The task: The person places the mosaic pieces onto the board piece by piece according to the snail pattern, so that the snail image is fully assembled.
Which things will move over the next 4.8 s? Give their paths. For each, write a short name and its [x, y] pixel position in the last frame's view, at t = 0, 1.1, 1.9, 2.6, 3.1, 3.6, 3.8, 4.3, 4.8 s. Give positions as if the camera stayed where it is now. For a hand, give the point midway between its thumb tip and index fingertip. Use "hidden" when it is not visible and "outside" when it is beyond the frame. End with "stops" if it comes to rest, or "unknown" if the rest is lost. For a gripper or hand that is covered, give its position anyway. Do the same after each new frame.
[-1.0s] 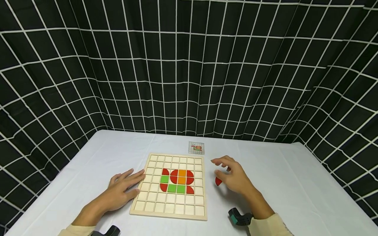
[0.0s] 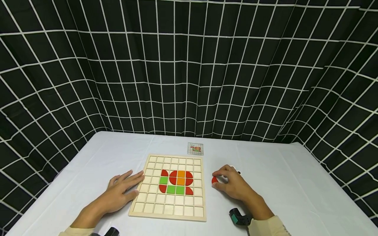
red quarter-circle mosaic piece: [214, 180] [209, 173] [180, 163] [158, 164] [156, 168] [156, 172] stops
right hand: [216, 181] [213, 175] [183, 165] [161, 165] [159, 168] [160, 172] [160, 172] [160, 172] [164, 168]

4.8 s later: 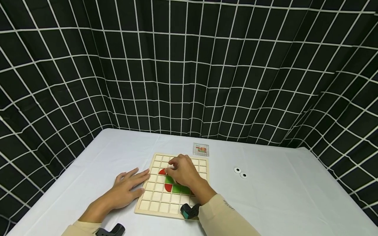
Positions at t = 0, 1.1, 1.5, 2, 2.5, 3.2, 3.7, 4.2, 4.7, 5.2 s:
white round eye piece: [244, 175] [244, 175] [244, 175] [244, 175] [244, 175] [244, 175] [244, 175] [244, 175] [244, 173] [237, 167]
right hand: [170, 167] [202, 156] [215, 157] [233, 157] [249, 161] [247, 173] [247, 175] [246, 175] [246, 174] [240, 168]

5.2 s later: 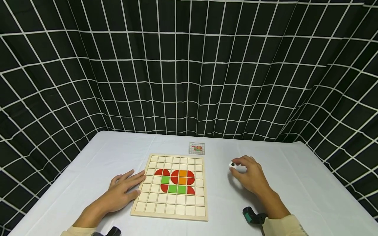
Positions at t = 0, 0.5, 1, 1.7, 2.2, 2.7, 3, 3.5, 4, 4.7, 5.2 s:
white round eye piece: [232, 165] [218, 159] [202, 157] [182, 155] [171, 154] [168, 159] [168, 161] [167, 163] stops
right hand: [235, 166] [220, 160] [204, 158] [184, 155] [173, 155] [169, 159] [169, 161] stops

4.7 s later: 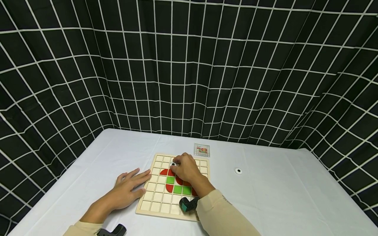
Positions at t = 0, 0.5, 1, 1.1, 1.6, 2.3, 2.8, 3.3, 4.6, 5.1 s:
white round eye piece: [239, 171] [239, 171] [239, 171] [239, 171] [239, 171] [239, 171] [239, 171] [239, 170] [230, 164] [218, 159]
right hand: [175, 164] [176, 163] [188, 151] [192, 149] [215, 147] [241, 151] [246, 160] [244, 170] [233, 166] [221, 160]

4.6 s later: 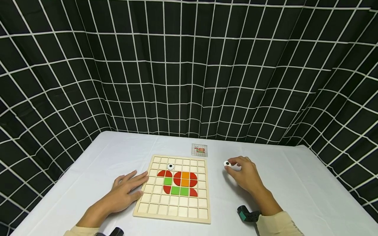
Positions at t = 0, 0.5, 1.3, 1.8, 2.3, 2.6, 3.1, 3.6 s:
white round eye piece: [227, 164] [214, 159] [184, 155] [167, 155] [163, 158] [162, 161] [162, 165] hidden
right hand: [230, 165] [218, 160] [187, 157] [170, 156] [165, 159] [165, 162] [165, 165] unknown

